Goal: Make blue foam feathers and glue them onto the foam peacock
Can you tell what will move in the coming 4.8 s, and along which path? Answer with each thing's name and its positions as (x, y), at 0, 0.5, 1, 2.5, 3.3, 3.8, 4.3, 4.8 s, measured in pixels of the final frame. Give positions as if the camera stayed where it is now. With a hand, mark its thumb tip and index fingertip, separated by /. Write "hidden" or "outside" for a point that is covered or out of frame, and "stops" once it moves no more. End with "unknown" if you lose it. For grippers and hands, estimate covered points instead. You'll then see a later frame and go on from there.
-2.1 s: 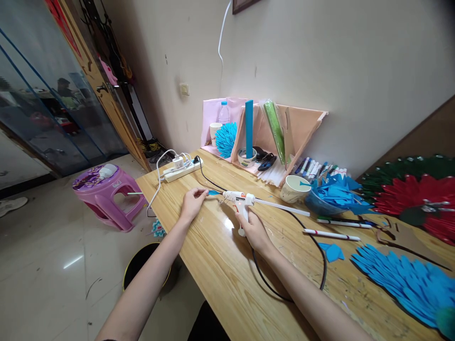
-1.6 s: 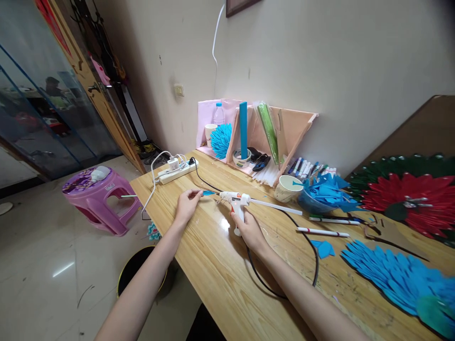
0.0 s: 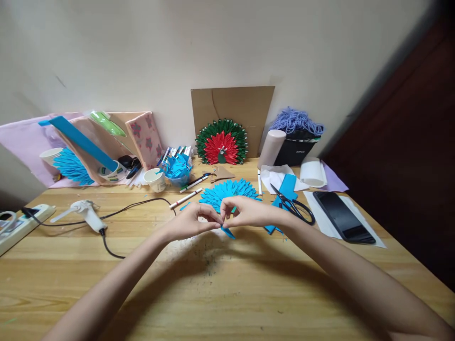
blue foam peacock: (229, 193) (229, 193) (229, 193) (201, 221) (211, 240) stops
blue foam feather: (227, 232) (229, 227) (247, 173) (231, 194) (235, 205) (232, 207) (227, 210) (225, 214)
left hand: (221, 226)/(225, 228) (223, 219)/(228, 218) (200, 192)/(198, 196) (176, 201)/(179, 200) (221, 212)/(222, 214) stops
right hand: (225, 227)/(223, 221) (231, 224)/(230, 218) (248, 172)/(253, 170) (234, 191)/(232, 186) (239, 202)/(238, 198) (235, 202)/(235, 199) (230, 207)/(230, 205) (231, 212)/(227, 212)

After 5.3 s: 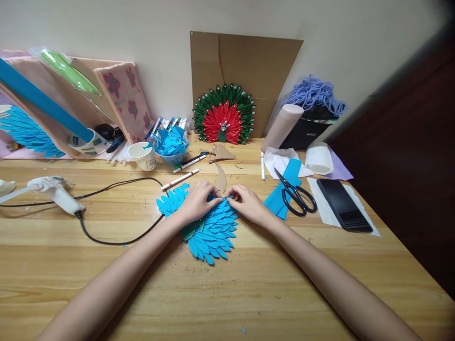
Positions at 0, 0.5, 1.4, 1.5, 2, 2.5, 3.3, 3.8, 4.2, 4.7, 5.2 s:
blue foam peacock: (205, 224) (206, 224) (205, 224) (206, 224) (205, 225) (206, 224) (206, 224) (201, 223) (197, 222) (197, 225) (199, 215)
left hand: (223, 199)/(219, 198) (223, 198)/(219, 198) (222, 197)/(217, 198) (222, 198)/(218, 197) (223, 199)/(219, 198) (222, 199)/(220, 198) (222, 199)/(219, 197) (196, 177)/(194, 182) (178, 186)/(174, 193) (178, 205)/(174, 194) (181, 197)/(182, 195)
right hand: (230, 199)/(227, 199) (232, 198)/(228, 196) (227, 197)/(225, 196) (227, 197)/(225, 196) (229, 198)/(226, 198) (228, 199)/(227, 200) (227, 197)/(227, 200) (230, 206)/(231, 208) (220, 227)/(224, 226) (224, 227)/(227, 226) (235, 199)/(234, 195)

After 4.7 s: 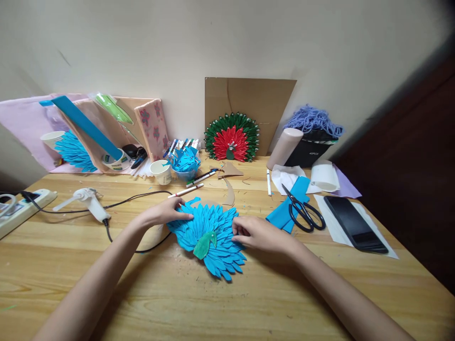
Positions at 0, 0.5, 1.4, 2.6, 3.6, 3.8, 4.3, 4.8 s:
blue foam peacock: (208, 237) (211, 226) (235, 208) (239, 209) (267, 195) (260, 200) (256, 204) (256, 204)
left hand: (192, 216)/(188, 206) (197, 207)/(196, 206) (215, 203)/(215, 204) (234, 191)/(230, 194) (194, 199)/(194, 195) (196, 207)/(194, 201) (196, 206)/(194, 203) (201, 212)/(201, 211)
right hand: (234, 239)/(237, 238) (244, 212)/(243, 209) (268, 215)/(261, 212) (268, 218)/(267, 214) (285, 206)/(284, 204) (280, 208)/(277, 208) (285, 209)/(285, 217) (204, 208)/(206, 206)

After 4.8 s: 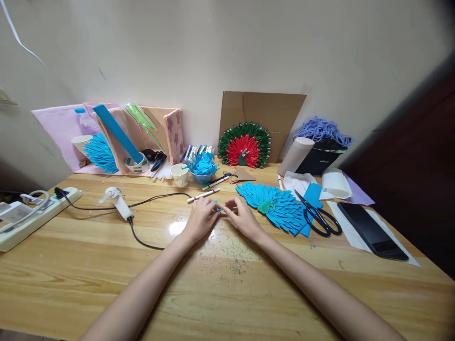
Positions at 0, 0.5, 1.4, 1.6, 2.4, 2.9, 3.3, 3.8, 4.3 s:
left hand: (221, 213)/(220, 211) (226, 213)/(225, 214) (199, 159)/(200, 160) (213, 188)/(215, 187) (222, 211)/(219, 217) (222, 210)/(218, 216) (221, 210)/(218, 216) (220, 207)/(218, 212) (223, 208)/(223, 211)
right hand: (225, 208)/(226, 206) (228, 208)/(227, 209) (229, 206)/(229, 204) (232, 203)/(232, 200) (225, 210)/(226, 212) (226, 209)/(227, 213) (225, 211)/(225, 213) (233, 204)/(232, 198) (227, 210)/(224, 207)

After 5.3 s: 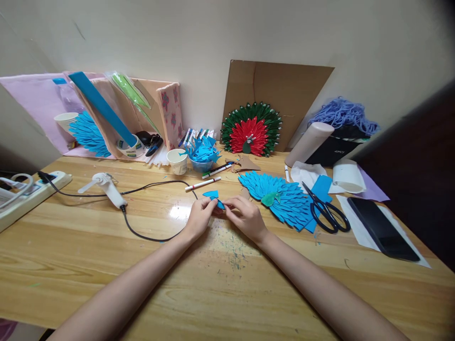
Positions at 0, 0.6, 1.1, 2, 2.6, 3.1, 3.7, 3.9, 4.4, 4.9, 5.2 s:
left hand: (218, 199)/(222, 210) (221, 198)/(223, 209) (223, 201)/(225, 207) (222, 200)/(222, 203) (219, 198)/(220, 200) (224, 204)/(224, 204) (222, 201)/(221, 201) (225, 203)/(224, 204) (224, 202)/(223, 209) stops

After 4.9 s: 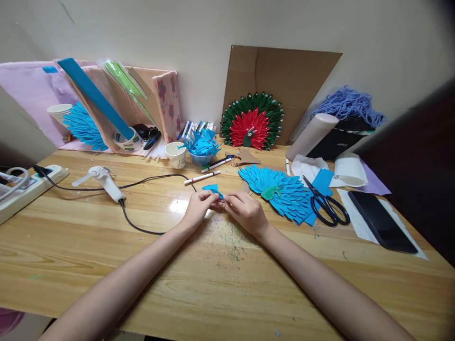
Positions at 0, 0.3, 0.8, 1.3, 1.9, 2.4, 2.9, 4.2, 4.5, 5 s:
left hand: (222, 194)/(221, 202) (222, 194)/(221, 202) (221, 194)/(221, 199) (221, 196)/(222, 196) (220, 196)/(222, 188) (220, 200)/(226, 196) (221, 199)/(227, 196) (217, 197)/(220, 194) (219, 199)/(223, 195) (218, 198)/(221, 199)
right hand: (226, 203)/(222, 204) (225, 204)/(220, 205) (224, 199)/(224, 196) (224, 197)/(225, 199) (226, 195)/(227, 199) (226, 196)/(225, 199) (225, 197)/(225, 195) (227, 195)/(228, 197) (225, 197)/(226, 199) (223, 199)/(224, 198)

